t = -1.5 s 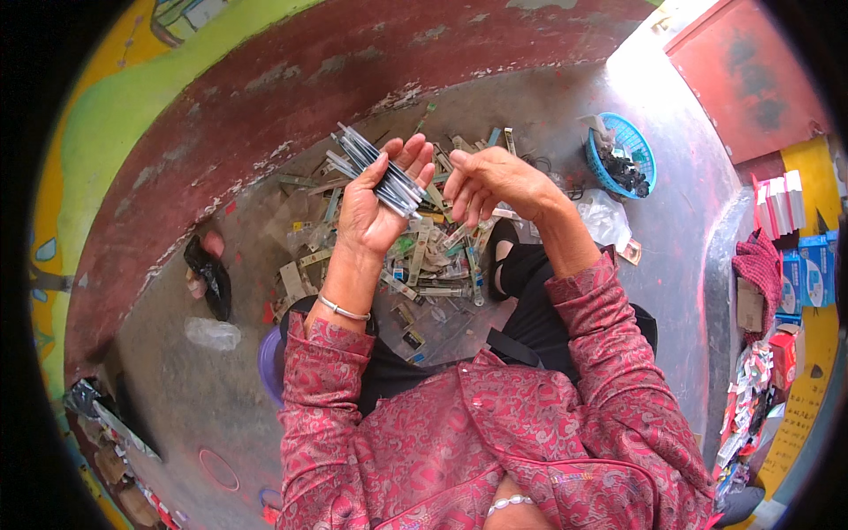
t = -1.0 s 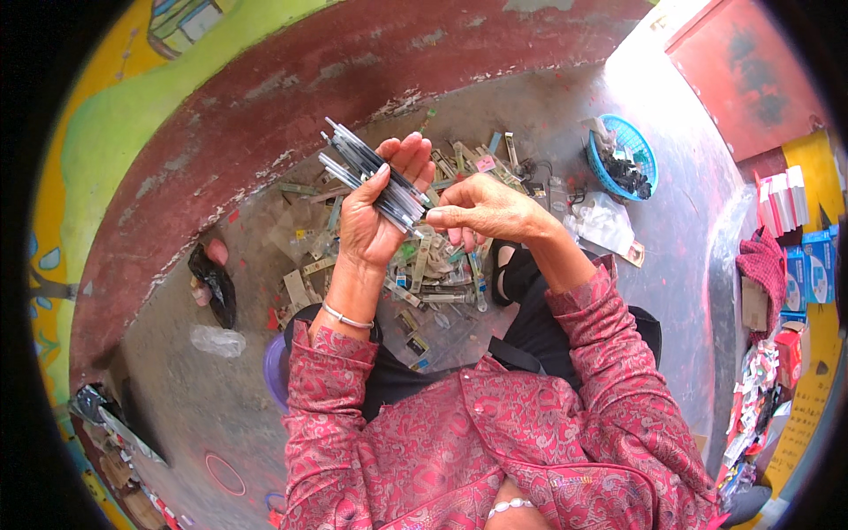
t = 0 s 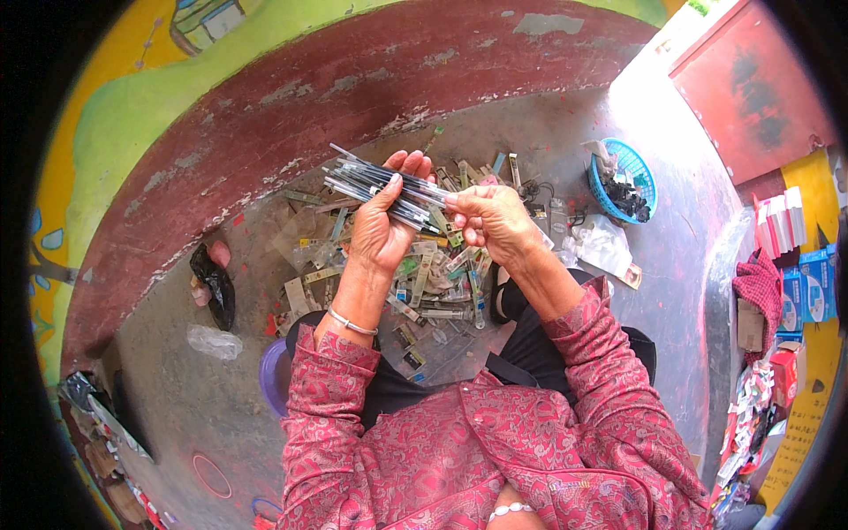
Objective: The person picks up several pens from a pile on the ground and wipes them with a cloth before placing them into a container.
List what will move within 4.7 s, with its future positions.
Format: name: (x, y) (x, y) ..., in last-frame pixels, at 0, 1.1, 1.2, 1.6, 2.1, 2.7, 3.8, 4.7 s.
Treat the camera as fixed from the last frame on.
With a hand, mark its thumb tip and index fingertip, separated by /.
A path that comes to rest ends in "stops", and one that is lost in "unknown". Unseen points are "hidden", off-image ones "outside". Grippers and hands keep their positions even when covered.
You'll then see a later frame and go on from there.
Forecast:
bundle of black pen refills: (386, 189) (376, 187) (379, 192) (382, 191) (394, 192) (393, 191) (387, 193) (433, 224)
left hand: (400, 177)/(404, 153) (401, 176)/(404, 163) (397, 178)/(399, 166) (394, 178)/(394, 166) (400, 176)/(403, 162) (406, 179)/(416, 168) (404, 181)/(417, 164) (456, 234)/(477, 215)
right hand: (451, 198)/(454, 208) (449, 194)/(448, 197) (446, 193)/(443, 197) (449, 201)/(444, 196) (484, 165)/(479, 171) (501, 152)/(495, 158) (443, 211)/(447, 208) (456, 167)/(448, 173)

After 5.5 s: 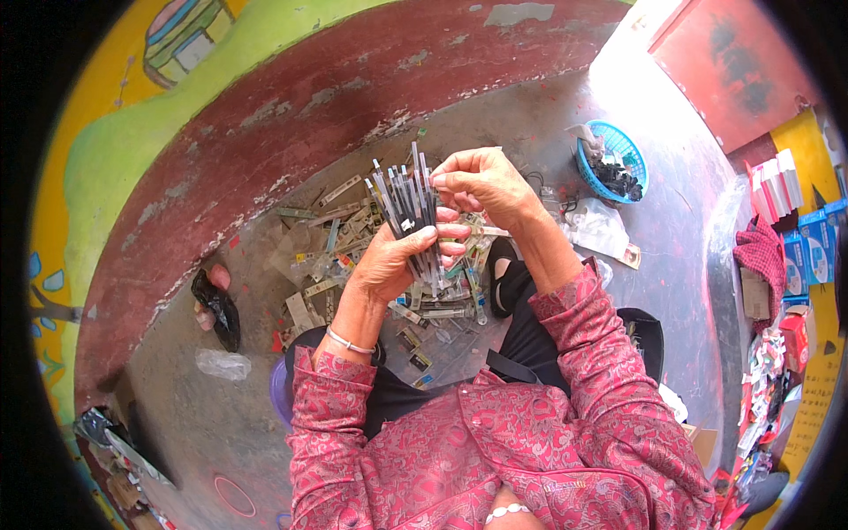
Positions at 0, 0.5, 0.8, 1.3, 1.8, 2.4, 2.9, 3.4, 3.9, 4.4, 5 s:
bundle of black pen refills: (412, 219) (401, 213) (410, 214) (414, 227) (397, 222) (366, 222) (391, 229) (394, 226) (387, 217) (371, 210) (352, 208)
left hand: (434, 228)/(449, 211) (425, 219)/(436, 199) (435, 222)/(445, 208) (433, 232)/(445, 224) (411, 208)/(422, 209) (364, 199)/(374, 202) (397, 214)/(419, 205) (411, 225)/(430, 205) (396, 198)/(410, 179) (377, 194)/(389, 161) (348, 188)/(371, 180)
right hand: (438, 180)/(437, 183) (444, 170)/(445, 172) (440, 173)/(434, 165) (436, 183)/(441, 181) (449, 174)/(447, 171) (487, 135)/(484, 135) (485, 136)/(478, 136) (482, 138)/(477, 135) (464, 146)/(470, 142) (430, 215)/(421, 207) (412, 262)/(398, 253)

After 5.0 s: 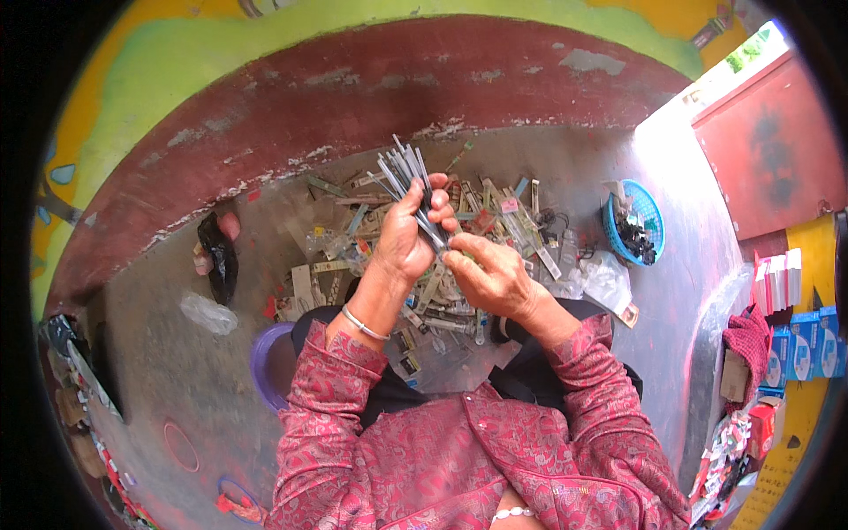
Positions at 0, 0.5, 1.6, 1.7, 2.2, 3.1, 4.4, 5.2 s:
bundle of black pen refills: (416, 199) (458, 211) (474, 236) (475, 236) (479, 241) (482, 247) (478, 242) (451, 223)
left hand: (418, 178)/(442, 179) (469, 208)/(487, 223) (491, 239)/(503, 245) (491, 241)/(503, 245) (498, 249)/(509, 250) (502, 255)/(511, 257) (497, 252)/(508, 251) (464, 214)/(476, 206)
right hand: (460, 267)/(452, 255) (497, 207)/(502, 200) (496, 223)/(496, 228) (496, 222)/(496, 227) (507, 199)/(502, 204) (585, 160)/(577, 165) (584, 163)/(581, 163) (502, 232)/(503, 217)

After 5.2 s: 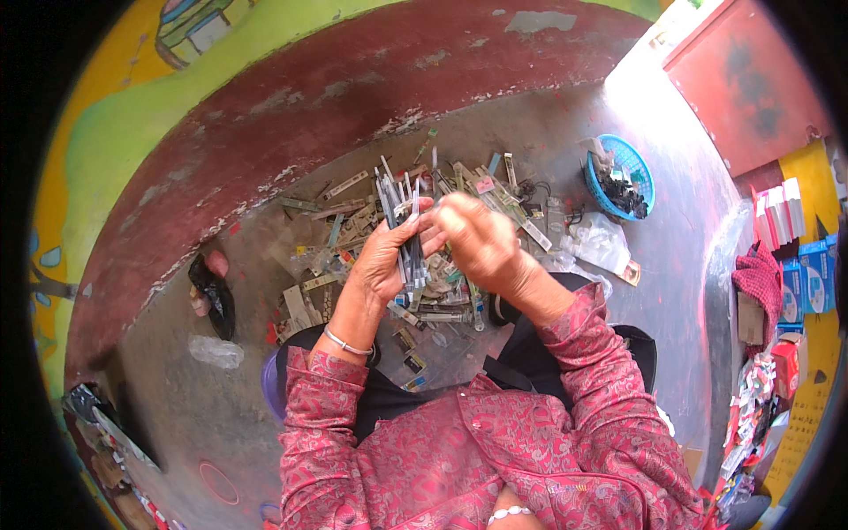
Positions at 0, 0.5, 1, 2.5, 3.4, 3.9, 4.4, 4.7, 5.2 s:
bundle of black pen refills: (404, 225) (381, 219) (425, 237) (388, 221) (415, 238) (397, 229) (412, 233) (417, 242) (409, 233)
left hand: (415, 214)/(429, 201) (396, 215)/(409, 196) (445, 248)/(459, 229) (403, 221)/(419, 198) (435, 241)/(451, 226) (405, 213)/(426, 200) (430, 235)/(441, 224) (437, 242)/(447, 218) (425, 232)/(436, 211)
right hand: (450, 227)/(443, 213) (418, 285)/(406, 271) (452, 166)/(453, 163) (419, 288)/(410, 274) (503, 135)/(501, 138) (434, 268)/(421, 250) (432, 221)/(436, 208) (454, 182)/(455, 185) (456, 217)/(463, 226)

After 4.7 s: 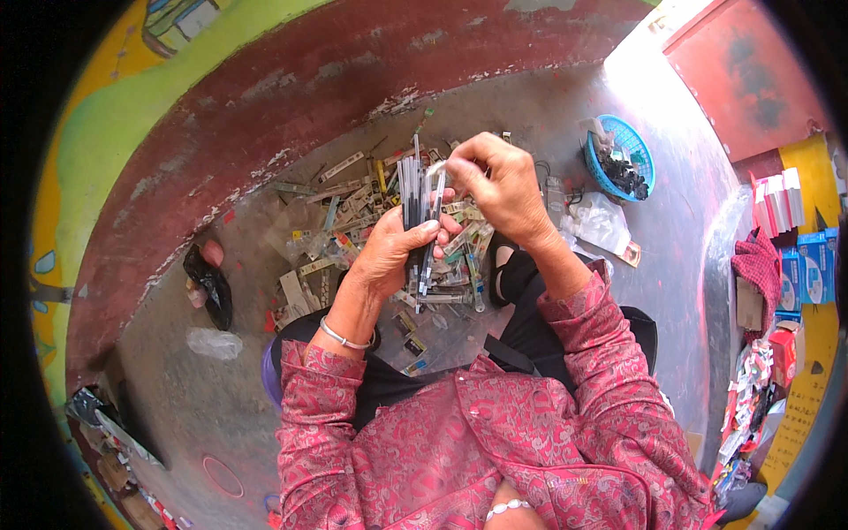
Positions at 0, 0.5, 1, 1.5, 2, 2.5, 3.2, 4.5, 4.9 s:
bundle of black pen refills: (417, 223) (409, 214) (427, 227) (414, 225) (387, 214) (424, 232) (422, 229) (376, 221) (375, 219)
left hand: (439, 223)/(449, 198) (426, 213)/(436, 190) (447, 231)/(460, 208) (430, 218)/(443, 194) (391, 206)/(412, 183) (443, 237)/(458, 216) (438, 233)/(453, 213) (379, 197)/(386, 181) (368, 196)/(378, 179)
right hand: (456, 160)/(457, 163) (459, 196)/(466, 206) (449, 158)/(451, 160) (508, 151)/(511, 143) (425, 271)/(411, 258) (437, 164)/(442, 167) (455, 156)/(443, 174) (429, 232)/(409, 226) (434, 180)/(423, 191)

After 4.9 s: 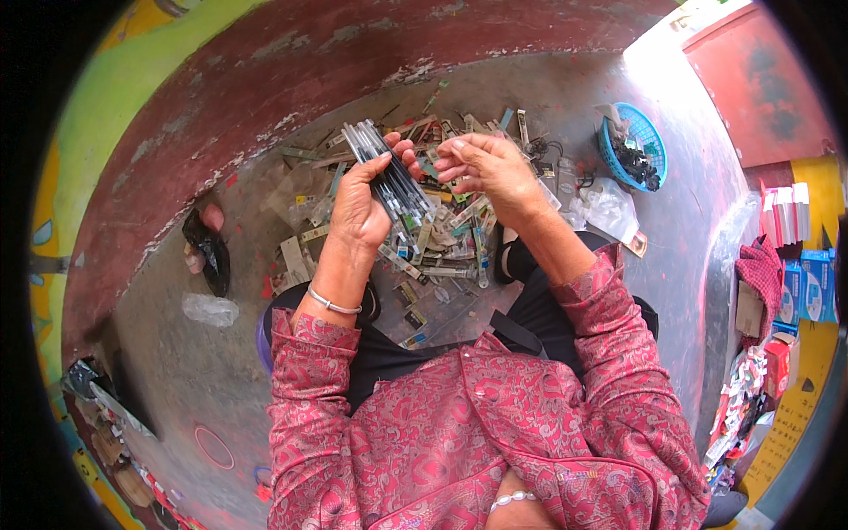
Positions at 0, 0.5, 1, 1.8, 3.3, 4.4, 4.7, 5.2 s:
bundle of black pen refills: (390, 178) (376, 146) (415, 146) (429, 166) (318, 181) (409, 186) (439, 189) (452, 173)
white cloth: hidden hidden hidden hidden hidden (414, 162) (445, 145) (478, 148)
left hand: (384, 152)/(395, 137) (383, 132)/(390, 110) (448, 153)/(438, 125) (448, 180)/(458, 165) (320, 165)/(333, 156) (439, 184)/(447, 174) (469, 197)/(472, 191) (464, 188)/(483, 183)
right hand: (456, 141)/(442, 152) (439, 160)/(402, 173) (444, 143)/(421, 135) (455, 122)/(445, 129) (443, 240)/(446, 238) (416, 164)/(411, 129) (461, 100)/(454, 101) (504, 105)/(447, 131)

